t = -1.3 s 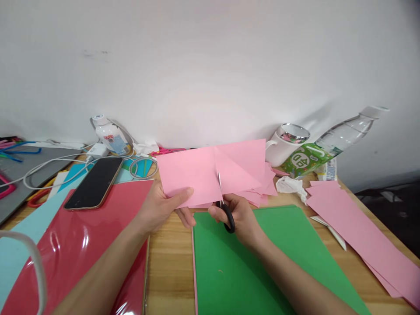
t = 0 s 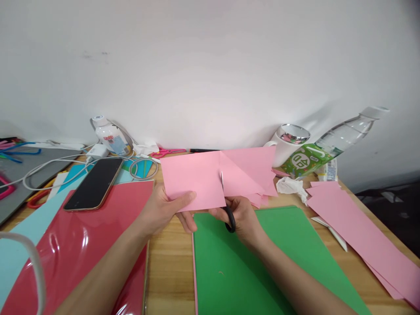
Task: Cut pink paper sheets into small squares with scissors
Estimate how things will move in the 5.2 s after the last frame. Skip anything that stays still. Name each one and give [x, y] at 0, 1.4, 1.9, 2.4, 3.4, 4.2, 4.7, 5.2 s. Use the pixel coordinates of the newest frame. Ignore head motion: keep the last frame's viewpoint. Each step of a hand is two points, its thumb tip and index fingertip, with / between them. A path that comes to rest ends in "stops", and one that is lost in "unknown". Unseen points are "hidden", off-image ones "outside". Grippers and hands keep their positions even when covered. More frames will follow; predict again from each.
black-handled scissors: [226, 206] [229, 201] [232, 208] [238, 192] [256, 179] [218, 211] stops
pink paper sheet with diagonal crease: [215, 177] [191, 150] [209, 171] [193, 189] [203, 166] [198, 154] [208, 165] [208, 165]
left hand: [200, 196]/[198, 201] [186, 176]/[196, 179] [149, 190]/[198, 179] [180, 176]/[178, 166] [176, 178]/[181, 171] [177, 174]/[178, 173] [186, 182]/[187, 178] [186, 183]/[187, 177]
right hand: [208, 213]/[205, 204] [211, 207]/[215, 194] [215, 215]/[221, 210] [228, 200]/[227, 190] [235, 183]/[244, 179] [204, 227]/[203, 209] [206, 223]/[205, 207] [206, 223]/[204, 206]

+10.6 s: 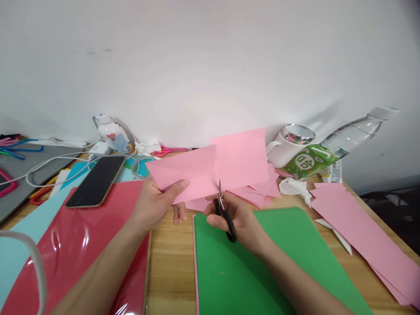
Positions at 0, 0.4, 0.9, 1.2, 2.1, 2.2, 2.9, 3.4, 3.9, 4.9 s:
pink paper sheet with diagonal crease: [213, 168] [211, 168] [195, 172] [197, 174] [200, 174] [200, 174] [202, 175] [202, 175] [201, 174] [211, 175]
left hand: [190, 184]/[190, 189] [189, 184]/[189, 188] [190, 183]/[188, 187] [192, 184]/[192, 186] [192, 185]/[192, 190] [192, 185]/[193, 191] [193, 187]/[192, 197] [193, 186]/[193, 196] stops
right hand: [207, 219]/[209, 202] [206, 219]/[209, 207] [206, 215]/[209, 209] [206, 218]/[210, 210] [208, 215]/[219, 213] [208, 215]/[218, 212] [209, 216]/[219, 213] [208, 217]/[222, 214] [209, 214]/[217, 210] [211, 214]/[218, 210]

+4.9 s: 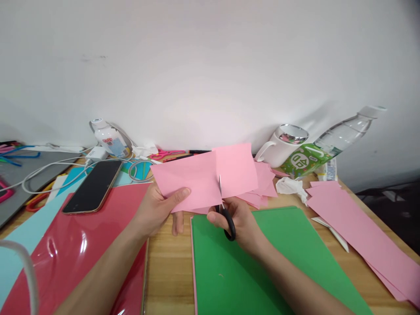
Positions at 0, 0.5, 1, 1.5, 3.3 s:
pink paper sheet with diagonal crease: [206, 178] [201, 177] [190, 181] [184, 179] [175, 171]
left hand: [191, 192]/[191, 198] [193, 191]/[190, 201] [192, 191]/[190, 201] [186, 188]/[185, 188] [173, 175]/[177, 176]
right hand: [206, 216]/[214, 212] [206, 216]/[214, 212] [205, 212]/[214, 211] [209, 224]/[212, 213] unknown

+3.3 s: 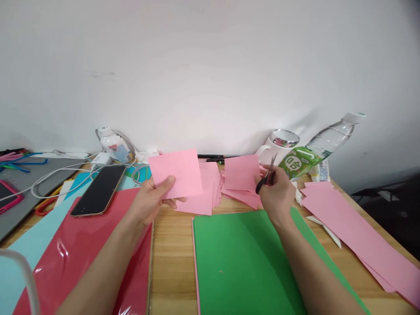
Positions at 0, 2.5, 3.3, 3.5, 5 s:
black-handled scissors: hidden hidden [219, 194] [237, 183] [250, 180]
pink paper sheet with diagonal crease: [177, 174] [204, 188] hidden hidden hidden
creased pink paper strip: hidden hidden [193, 177] [206, 190] [203, 183]
left hand: [175, 177]/[179, 179] [203, 226]/[202, 190] [166, 184]/[178, 175] [185, 195]/[195, 189] [184, 185]/[185, 190]

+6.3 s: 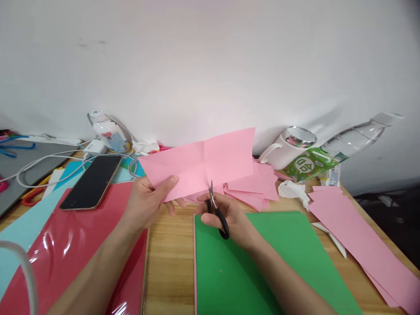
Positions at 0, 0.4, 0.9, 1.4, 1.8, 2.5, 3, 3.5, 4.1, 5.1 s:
left hand: [180, 181]/[181, 183] [180, 181]/[182, 183] [180, 181]/[182, 186] [179, 181]/[178, 195] [179, 181]/[177, 193] [179, 181]/[176, 195] [181, 183]/[178, 195] [180, 183]/[177, 196] stops

